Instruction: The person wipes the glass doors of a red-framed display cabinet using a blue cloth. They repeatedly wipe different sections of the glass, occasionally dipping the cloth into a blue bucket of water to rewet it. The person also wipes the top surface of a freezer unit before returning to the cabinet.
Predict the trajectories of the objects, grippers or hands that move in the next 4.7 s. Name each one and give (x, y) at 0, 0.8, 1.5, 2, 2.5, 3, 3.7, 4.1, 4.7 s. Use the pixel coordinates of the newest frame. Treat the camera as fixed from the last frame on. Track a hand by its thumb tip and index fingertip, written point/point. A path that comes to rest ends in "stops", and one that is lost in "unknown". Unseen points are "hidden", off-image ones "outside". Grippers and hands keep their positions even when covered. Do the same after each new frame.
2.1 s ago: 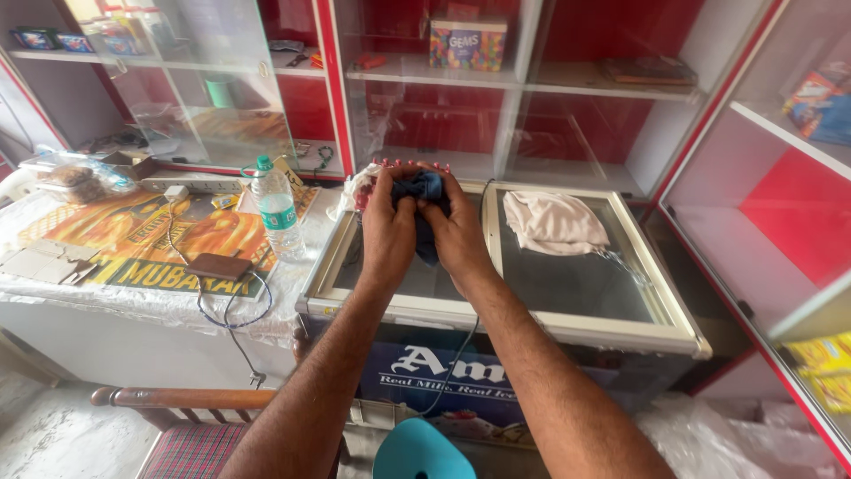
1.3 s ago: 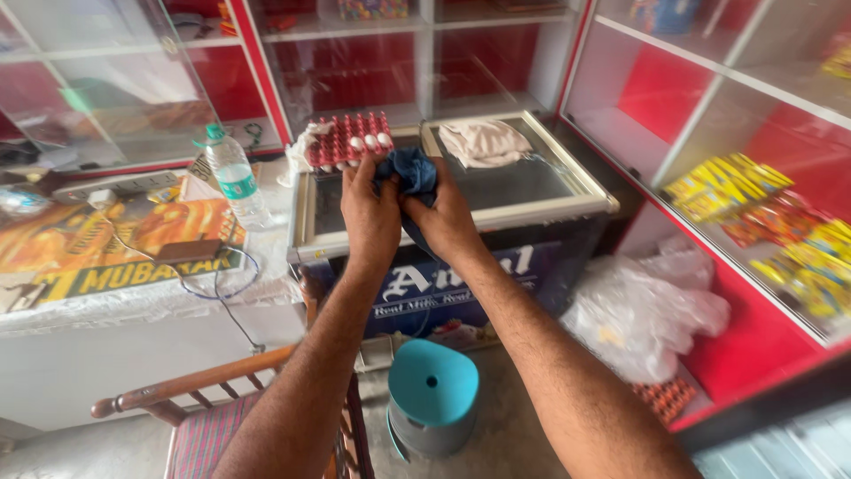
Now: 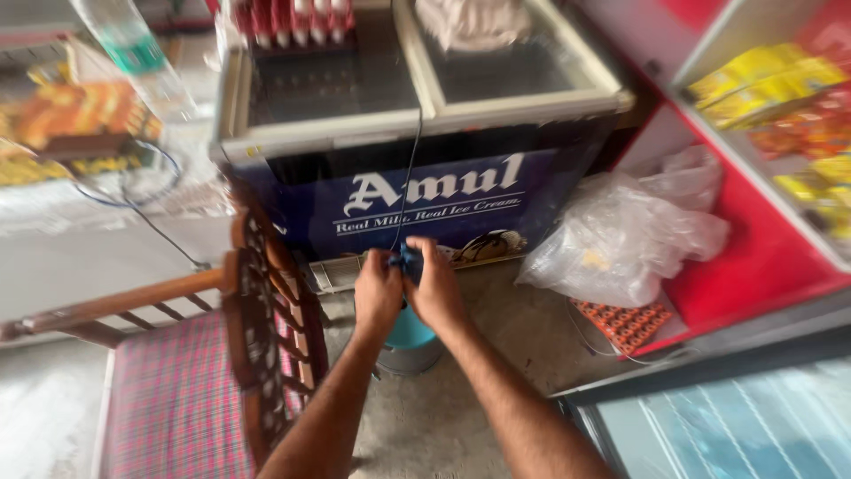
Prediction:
blue cloth: (404, 261) (419, 340) (451, 375) (485, 379) (525, 475) outside outside outside outside
grey bucket with turquoise top: (408, 341) (439, 329) (469, 344) (515, 378) outside hidden hidden hidden outside
left hand: (392, 264)/(389, 258) (421, 346)/(410, 328) (451, 354)/(439, 328) (482, 346)/(470, 303) (531, 436)/(527, 360) outside/(490, 478) outside outside outside
right hand: (402, 274)/(411, 242) (424, 352)/(424, 334) (442, 365)/(444, 328) (475, 395)/(479, 305) outside/(538, 365) outside outside outside outside

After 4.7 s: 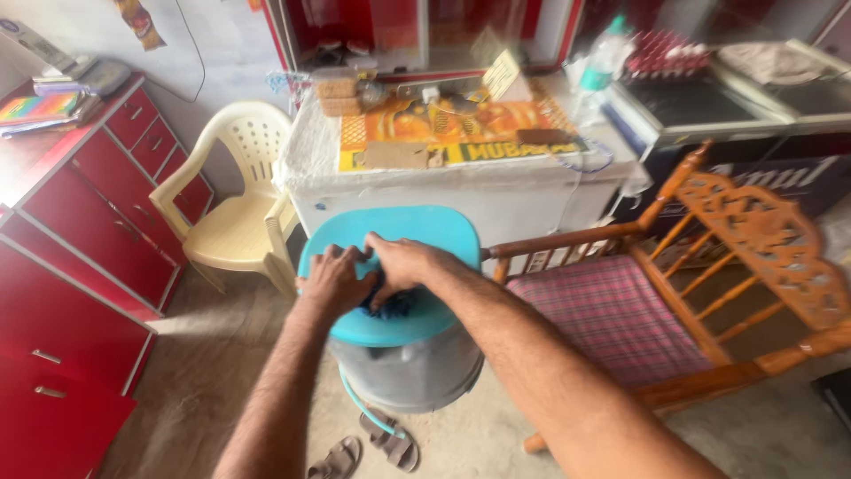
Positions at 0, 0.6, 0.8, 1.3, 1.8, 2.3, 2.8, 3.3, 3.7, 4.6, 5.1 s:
blue cloth: (387, 297) (412, 282) (425, 287) (420, 243) (386, 154) (387, 169) (386, 170) (386, 173) stops
grey bucket with turquoise top: (396, 301) (406, 248) (419, 250) (383, 235) stops
left hand: (376, 272)/(362, 246) (406, 277)/(401, 261) (418, 281)/(414, 267) (421, 249)/(417, 236) (388, 170)/(383, 144) (382, 185)/(379, 158) (381, 187)/(379, 159) (381, 190)/(380, 160) (381, 195)/(383, 164) stops
right hand: (375, 299)/(366, 242) (409, 286)/(406, 258) (423, 290)/(420, 266) (422, 246)/(423, 237) (388, 160)/(389, 144) (382, 178)/(388, 160) (381, 182)/(389, 163) (381, 183)/(389, 164) (382, 189)/(391, 167) (382, 190)/(388, 170) (378, 182)/(388, 170)

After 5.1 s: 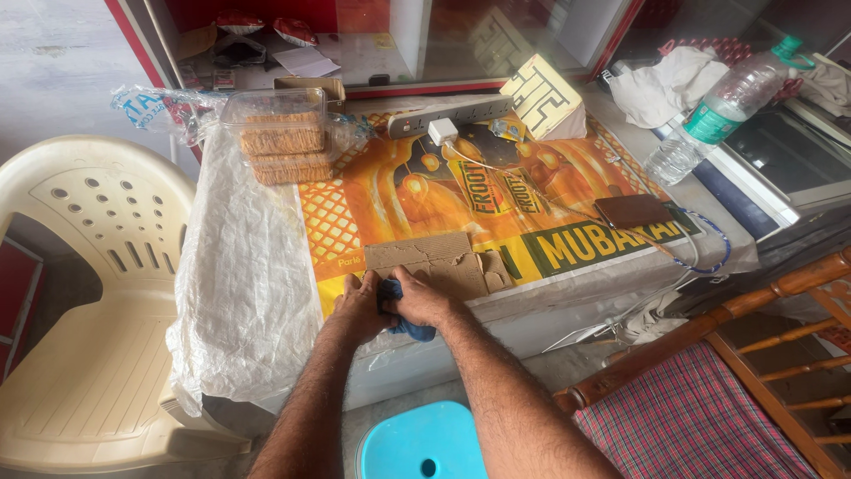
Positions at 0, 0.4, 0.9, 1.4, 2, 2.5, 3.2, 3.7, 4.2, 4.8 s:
blue cloth: (396, 299) (398, 311) (390, 302) (352, 206) outside outside outside outside outside outside
left hand: (392, 324)/(381, 281) (391, 311)/(376, 283) (380, 308)/(370, 285) (336, 196)/(349, 188) outside outside outside unknown
right hand: (384, 309)/(392, 275) (391, 295)/(394, 279) (402, 307)/(397, 286) (356, 203)/(366, 173) outside outside outside unknown

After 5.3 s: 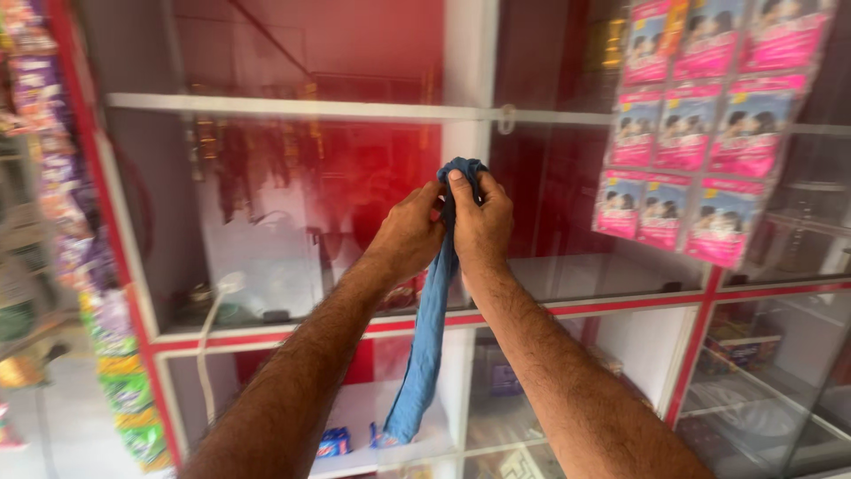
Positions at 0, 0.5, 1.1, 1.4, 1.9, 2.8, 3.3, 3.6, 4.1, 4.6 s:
blue cloth: (436, 293) (537, 238) (543, 199) (543, 191) (533, 116) (517, 107) (505, 110) (498, 112) (481, 143) (485, 125)
left hand: (441, 218)/(447, 190) (510, 181)/(528, 146) (525, 194)/(537, 158) (513, 192)/(536, 156) (481, 66)/(484, 34) (499, 62)/(473, 30) (487, 64)/(479, 20) (471, 69)/(486, 23) (479, 60)/(477, 33) (473, 62)/(472, 31)
right hand: (457, 172)/(451, 180) (546, 131)/(544, 126) (522, 120)/(534, 101) (520, 119)/(540, 92) (492, 45)/(503, 18) outside unknown

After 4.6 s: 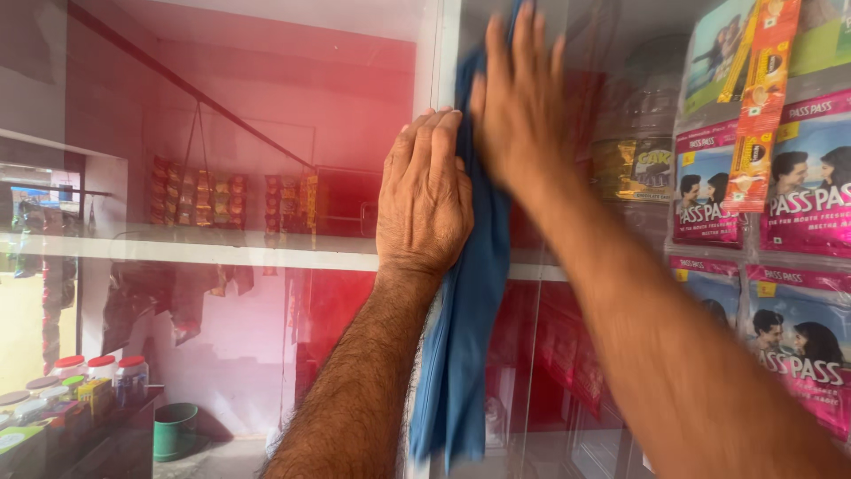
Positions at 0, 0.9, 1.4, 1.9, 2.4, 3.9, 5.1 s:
blue cloth: (476, 253) (547, 286) (577, 275) (559, 224) (499, 304) outside outside
left hand: (452, 161)/(451, 113) (472, 167)/(475, 138) (501, 180)/(500, 150) (520, 179)/(507, 148) (569, 217)/(540, 142) (563, 356)/(547, 275) (537, 370)/(537, 299)
right hand: (476, 78)/(495, 21) (570, 177)/(593, 124) (628, 152)/(667, 104) (549, 52)/(564, 7) (471, 191)/(508, 134) outside outside/(498, 476)

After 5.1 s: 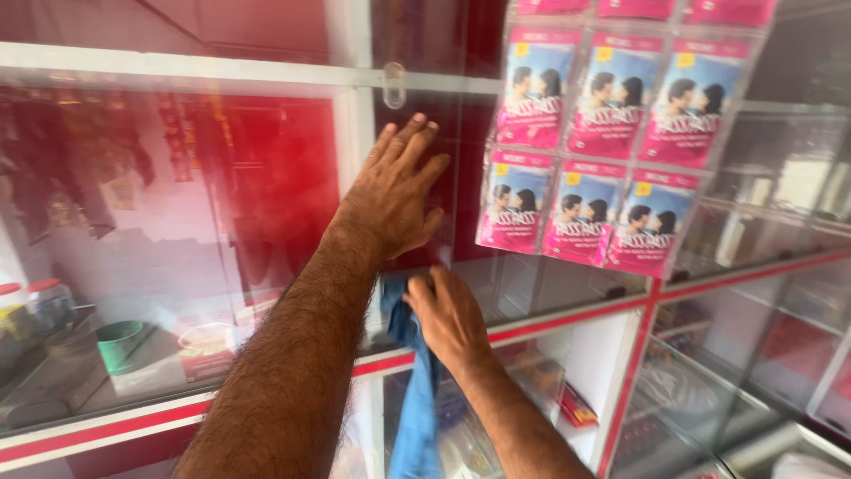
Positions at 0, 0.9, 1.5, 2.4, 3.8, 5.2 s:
blue cloth: (416, 366) (491, 288) (552, 325) (578, 209) (596, 169) (615, 121)
sheet of pink Pass Pass sachets: (605, 120) (605, 120) (605, 120) (453, 79) (484, 46) (524, 52)
left hand: (442, 210)/(443, 154) (435, 210)/(430, 161) (497, 150)/(475, 137) (557, 75)/(561, 3) outside outside
right hand: (402, 301)/(416, 291) (499, 200)/(503, 184) (604, 201)/(609, 185) (616, 106)/(614, 91) (587, 17)/outside outside

